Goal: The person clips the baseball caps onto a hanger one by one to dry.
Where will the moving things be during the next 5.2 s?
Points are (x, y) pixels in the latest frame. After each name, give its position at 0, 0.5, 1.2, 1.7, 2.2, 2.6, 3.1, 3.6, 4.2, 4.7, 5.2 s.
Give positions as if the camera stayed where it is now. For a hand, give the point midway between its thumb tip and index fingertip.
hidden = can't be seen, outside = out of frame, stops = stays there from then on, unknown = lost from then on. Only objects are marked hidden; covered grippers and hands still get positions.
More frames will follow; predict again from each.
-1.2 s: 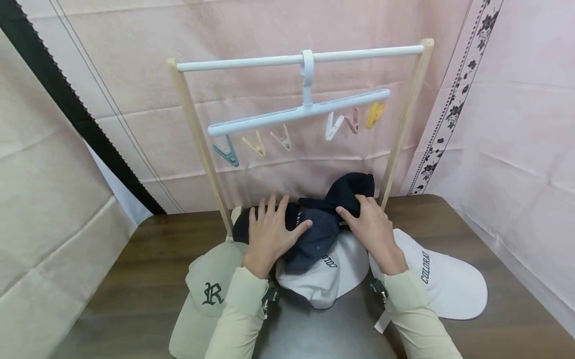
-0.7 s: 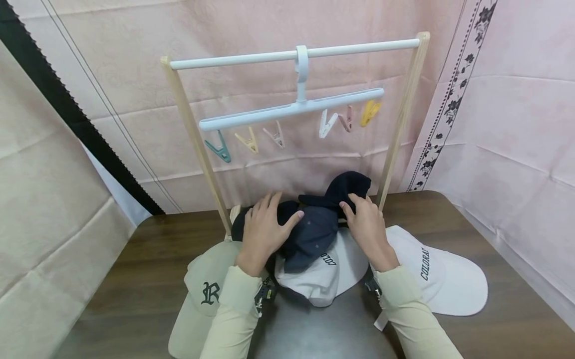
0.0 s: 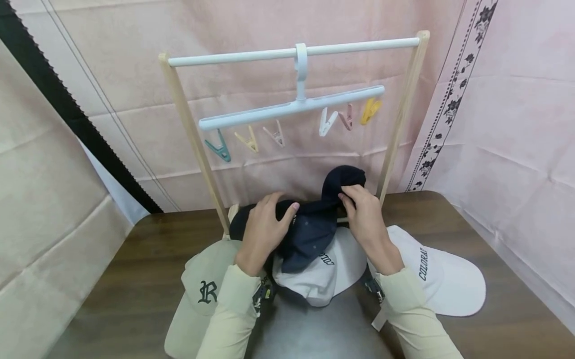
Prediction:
navy cap with white R: (341, 187) (330, 182) (318, 196) (307, 209) (312, 213) (315, 217) (317, 218) (313, 216) (315, 222) (310, 226) (309, 226)
left hand: (290, 199) (298, 199) (295, 206) (282, 196) (284, 201) (281, 209) (283, 208) (281, 207) (284, 208) (278, 190) (268, 149)
right hand: (338, 192) (344, 184) (342, 187) (341, 208) (346, 207) (342, 190) (336, 189) (325, 182) (310, 181) stops

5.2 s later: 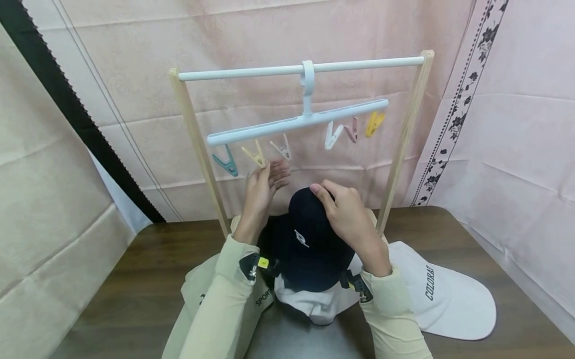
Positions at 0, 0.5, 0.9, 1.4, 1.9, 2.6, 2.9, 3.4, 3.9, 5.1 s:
navy cap with white R: (315, 238) (315, 240) (314, 240) (315, 238) (317, 235) (311, 230) (309, 222) (313, 238) (312, 232) (321, 228)
light blue clip hanger: (306, 120) (302, 121) (307, 120) (297, 123) stops
left hand: (273, 160) (268, 134) (276, 134) (274, 140) (276, 148) (290, 146) stops
right hand: (317, 197) (318, 197) (318, 197) (314, 196) (310, 192) (307, 189) (309, 187) (302, 197) (296, 187) (298, 179)

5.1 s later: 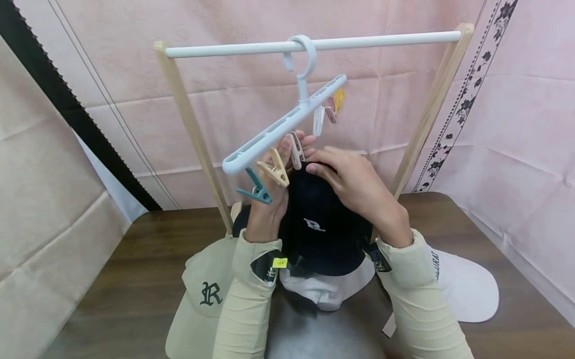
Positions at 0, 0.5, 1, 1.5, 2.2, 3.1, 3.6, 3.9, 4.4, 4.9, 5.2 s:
navy cap with white R: (329, 219) (330, 214) (323, 214) (322, 213) (317, 212) (334, 200) (323, 200) (319, 198) (314, 196) (308, 199) (306, 204)
light blue clip hanger: (304, 110) (305, 109) (305, 108) (307, 108) (307, 107) (316, 104) (312, 101) (311, 101) (309, 100) (305, 104) (305, 106)
left hand: (298, 135) (298, 136) (301, 133) (300, 135) (295, 134) (311, 157) (300, 154) (297, 153) (292, 152) (276, 157) (270, 156)
right hand: (304, 168) (305, 161) (306, 162) (305, 158) (314, 161) (347, 164) (357, 181) (367, 198) (377, 208) (378, 227) (376, 192)

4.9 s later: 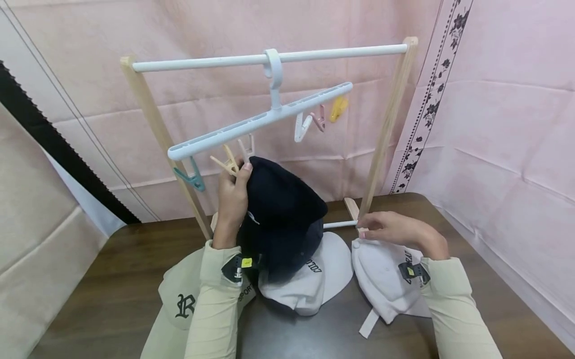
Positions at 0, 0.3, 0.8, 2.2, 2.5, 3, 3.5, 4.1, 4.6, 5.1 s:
navy cap with white R: (279, 207) (277, 214) (264, 215) (260, 196) (265, 192) (276, 179) (290, 172) stops
light blue clip hanger: (276, 115) (276, 117) (266, 120) (280, 117) (282, 117) (284, 116) (280, 118) (273, 121) (265, 122) (266, 118)
left hand: (251, 167) (244, 166) (236, 171) (244, 148) (253, 151) (257, 153) (291, 143) (283, 144) (271, 142) (267, 137)
right hand: (355, 230) (351, 196) (348, 125) (371, 162) (364, 174) (350, 185) (339, 200) (335, 206) (348, 201) (347, 231)

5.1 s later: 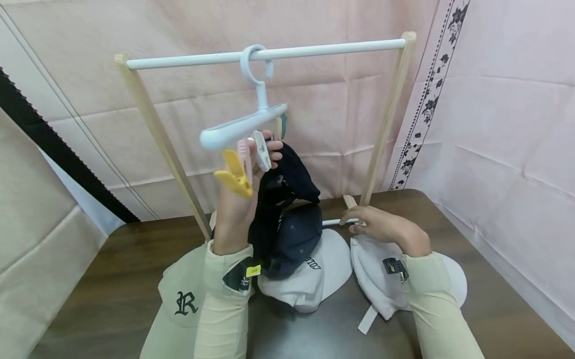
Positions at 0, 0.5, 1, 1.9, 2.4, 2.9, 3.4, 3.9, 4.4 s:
white COLORADO cap: (395, 273) (387, 272) (370, 274) (352, 268) (305, 282) hidden hidden hidden (239, 225)
left hand: (262, 136) (248, 139) (246, 141) (258, 142) (259, 143) (264, 143) (256, 137) (257, 137) (259, 134)
right hand: (345, 228) (351, 247) (350, 241) (346, 226) (345, 211) (329, 210) (307, 205) (285, 193) (281, 175)

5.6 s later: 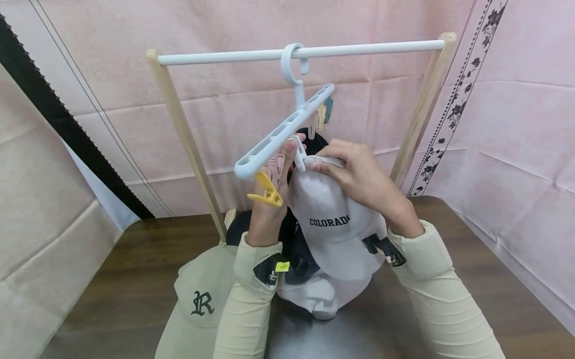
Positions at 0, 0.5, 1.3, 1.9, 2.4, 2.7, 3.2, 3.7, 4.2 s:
white COLORADO cap: (334, 219) (324, 221) (324, 225) (329, 226) (328, 226) (326, 228) (323, 225) (318, 217) (306, 211)
light blue clip hanger: (299, 116) (299, 117) (309, 117) (311, 119) (312, 122) (310, 120) (309, 120) (307, 119) (289, 119)
left hand: (296, 136) (297, 139) (305, 147) (301, 163) (285, 158) (292, 170) (299, 163) (279, 152) (252, 147)
right hand: (309, 168) (307, 169) (331, 189) (336, 192) (335, 190) (333, 192) (329, 194) (336, 194) (332, 192)

